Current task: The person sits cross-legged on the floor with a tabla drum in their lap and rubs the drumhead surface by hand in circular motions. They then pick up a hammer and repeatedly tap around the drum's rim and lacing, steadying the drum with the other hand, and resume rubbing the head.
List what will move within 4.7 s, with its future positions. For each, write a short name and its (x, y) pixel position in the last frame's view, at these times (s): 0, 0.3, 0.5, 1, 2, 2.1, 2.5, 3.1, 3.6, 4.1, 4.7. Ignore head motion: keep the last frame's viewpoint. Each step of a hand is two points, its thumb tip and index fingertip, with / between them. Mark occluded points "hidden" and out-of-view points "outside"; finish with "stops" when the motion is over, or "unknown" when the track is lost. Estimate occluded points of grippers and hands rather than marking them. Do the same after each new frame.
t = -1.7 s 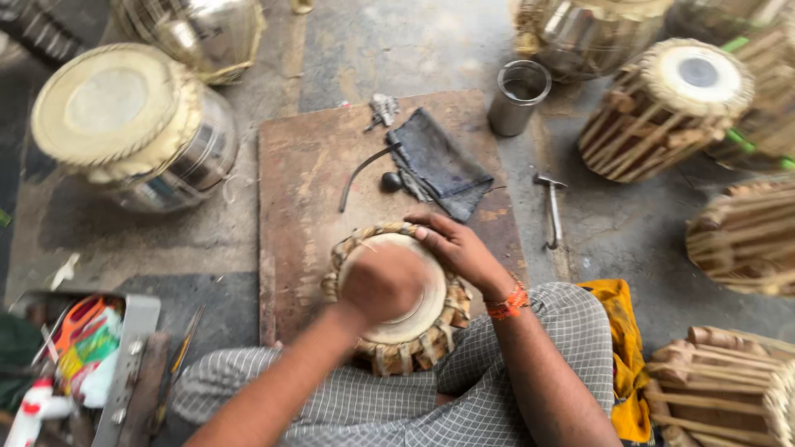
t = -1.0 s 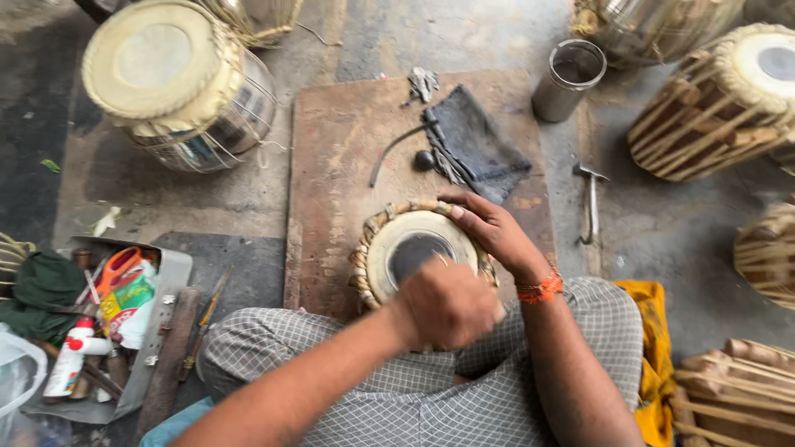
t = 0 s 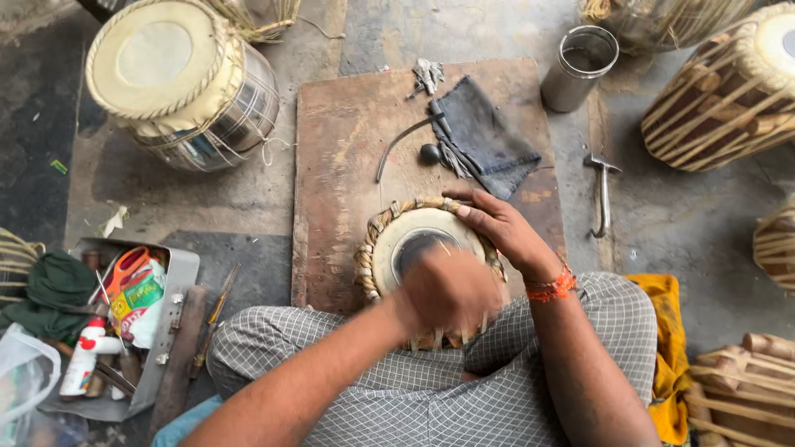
small wooden tabla with braided rim and black center: (429, 264) (454, 272) (374, 278) (372, 275) (396, 275) (403, 277) (400, 270) (397, 282) (396, 289) (391, 277) (383, 282)
left hand: (488, 276)/(467, 277) (505, 285)/(490, 282) (413, 239)/(402, 241) (408, 262)/(398, 262) (426, 225)/(418, 228) (427, 220)/(418, 222) (433, 242)/(426, 245) (428, 242)/(419, 247) (421, 226)/(412, 229) (439, 259)/(437, 241) (387, 216)/(394, 207)
right hand: (464, 212)/(447, 196) (484, 220)/(467, 203) (406, 214)/(395, 197) (403, 218)/(392, 200) (439, 198)/(444, 215) (442, 196)/(452, 215) (446, 203)/(453, 220) (444, 206)/(452, 225) (436, 203)/(446, 221) (436, 206)/(443, 224) (380, 257)/(394, 248)

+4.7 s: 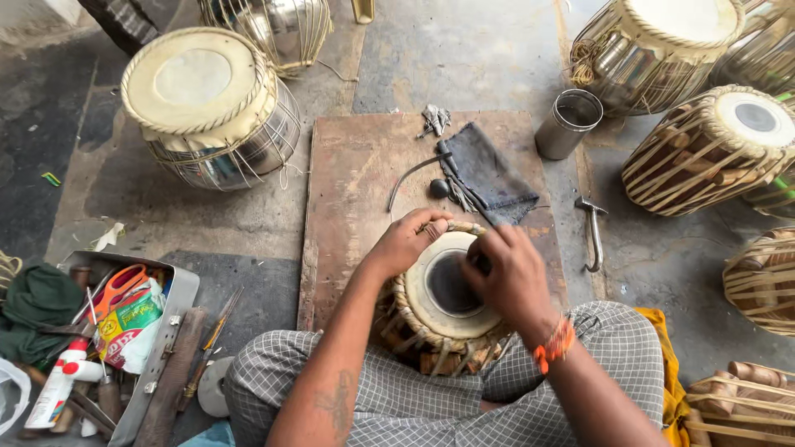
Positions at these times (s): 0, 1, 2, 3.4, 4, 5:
smooth dark polishing stone: (481, 263) hidden (485, 239) hidden (445, 228) (442, 225)
left hand: (461, 233)/(460, 227) (455, 225)/(459, 221) (446, 218)/(453, 216) (432, 214)/(443, 214) (428, 216)/(439, 216) (439, 225)/(439, 219)
right hand: (460, 270)/(476, 262) (453, 278)/(464, 272) (481, 278)/(487, 264) (426, 291)/(428, 278) (432, 265)/(438, 257) (422, 288)/(428, 278)

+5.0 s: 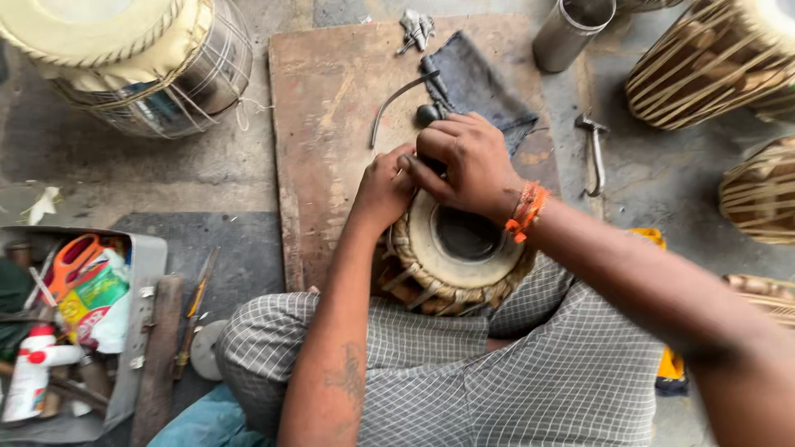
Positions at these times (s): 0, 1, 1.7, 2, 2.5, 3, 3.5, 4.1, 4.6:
small wooden tabla with braided rim and black center: (457, 241) (465, 229) (458, 231) (458, 230) (461, 225) (461, 234) (463, 233) (469, 224) (461, 235)
left hand: (427, 164)/(426, 157) (445, 159)/(449, 142) (425, 158)/(407, 164) (442, 164)/(441, 134) (432, 160)/(427, 143) (442, 161)/(448, 146) (440, 161)/(442, 147) (437, 162)/(436, 150) (435, 159)/(434, 148)
right hand: (413, 238)/(419, 226) (484, 245)/(471, 229) (442, 233)/(463, 228) (455, 221)/(468, 206) (433, 221)/(453, 211) (457, 246)/(457, 216) (459, 232)/(479, 216) (466, 257)/(477, 239) (458, 246)/(467, 223)

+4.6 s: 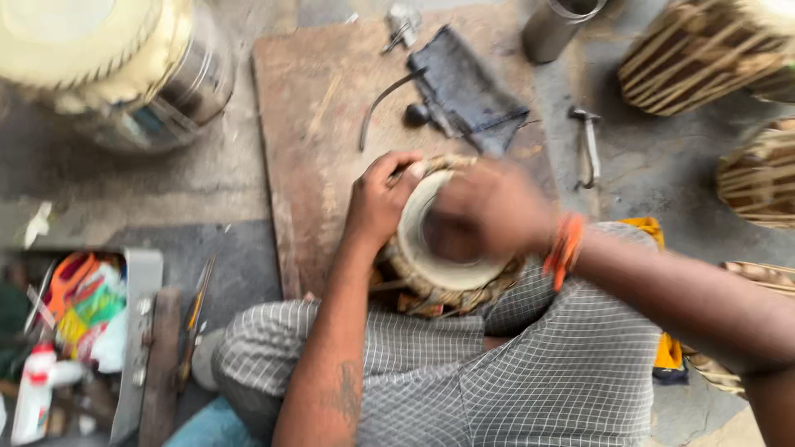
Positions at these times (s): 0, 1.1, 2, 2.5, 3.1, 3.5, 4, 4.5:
small wooden tabla with braided rim and black center: (447, 240) (458, 225) (449, 237) (453, 234) (461, 227) (451, 240) (458, 231) (453, 241)
left hand: (417, 166)/(416, 155) (384, 151)/(405, 171) (375, 149)/(399, 168) (378, 149)/(401, 168) (382, 150)/(403, 173) stops
right hand: (443, 252)/(451, 229) (398, 281)/(397, 258) (410, 230)/(404, 201) (405, 236)/(404, 214) (398, 266)/(397, 243) (402, 248)/(401, 227) (411, 242)/(404, 221) (406, 222)/(408, 202)

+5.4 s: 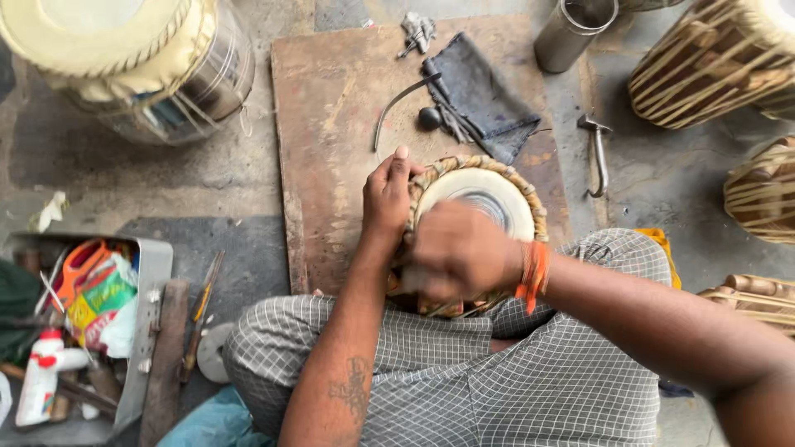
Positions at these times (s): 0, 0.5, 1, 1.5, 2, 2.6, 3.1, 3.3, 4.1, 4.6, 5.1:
small wooden tabla with braided rim and black center: (471, 232) (464, 247) (472, 229) (464, 246) (472, 227) stops
right hand: (414, 245)/(434, 222) (407, 237)/(415, 216) (422, 244)/(417, 225) (428, 230)/(426, 208) (416, 260)/(420, 236) (424, 245)/(433, 222) (457, 207)/(472, 193) (463, 213)/(479, 195) (481, 204)/(496, 195) (460, 247)/(470, 223) (452, 240)/(469, 216)

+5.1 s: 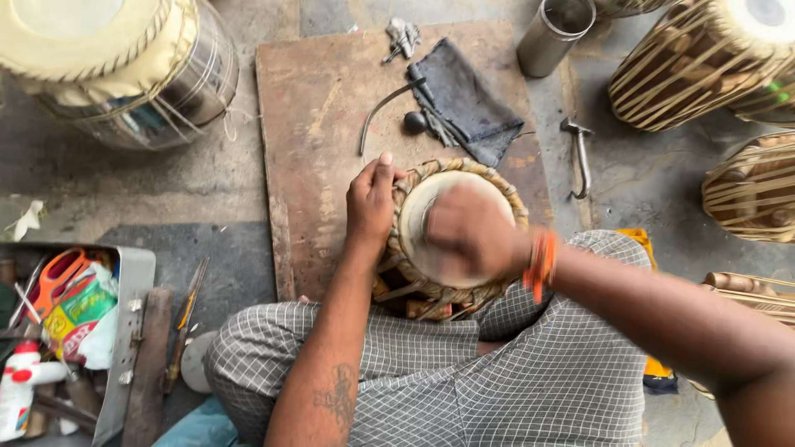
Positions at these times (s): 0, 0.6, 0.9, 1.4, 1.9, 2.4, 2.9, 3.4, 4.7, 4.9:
small wooden tabla with braided rim and black center: (452, 238) (455, 233) (450, 238) (439, 239) (450, 237) (454, 230) (451, 228) (450, 226) (446, 223) (451, 229)
smooth dark polishing stone: hidden hidden hidden hidden (422, 209) (455, 195) hidden hidden hidden hidden
left hand: (385, 159)/(400, 181) (381, 159)/(397, 179) (378, 158)/(397, 178) (373, 158)/(391, 166) (432, 200)/(411, 164) (483, 203)/(458, 191) (487, 215)/(480, 190) (483, 197)/(481, 186) (506, 210)/(487, 207) (487, 184)/(473, 190)
right hand: (429, 248)/(446, 223) (406, 268)/(417, 247) (396, 254)/(400, 229) (392, 229)/(412, 215) (422, 167)/(418, 141) (483, 163)/(463, 160) (478, 169)/(462, 168) (477, 165)/(462, 166) (481, 170)/(464, 159) (482, 169)/(463, 158)

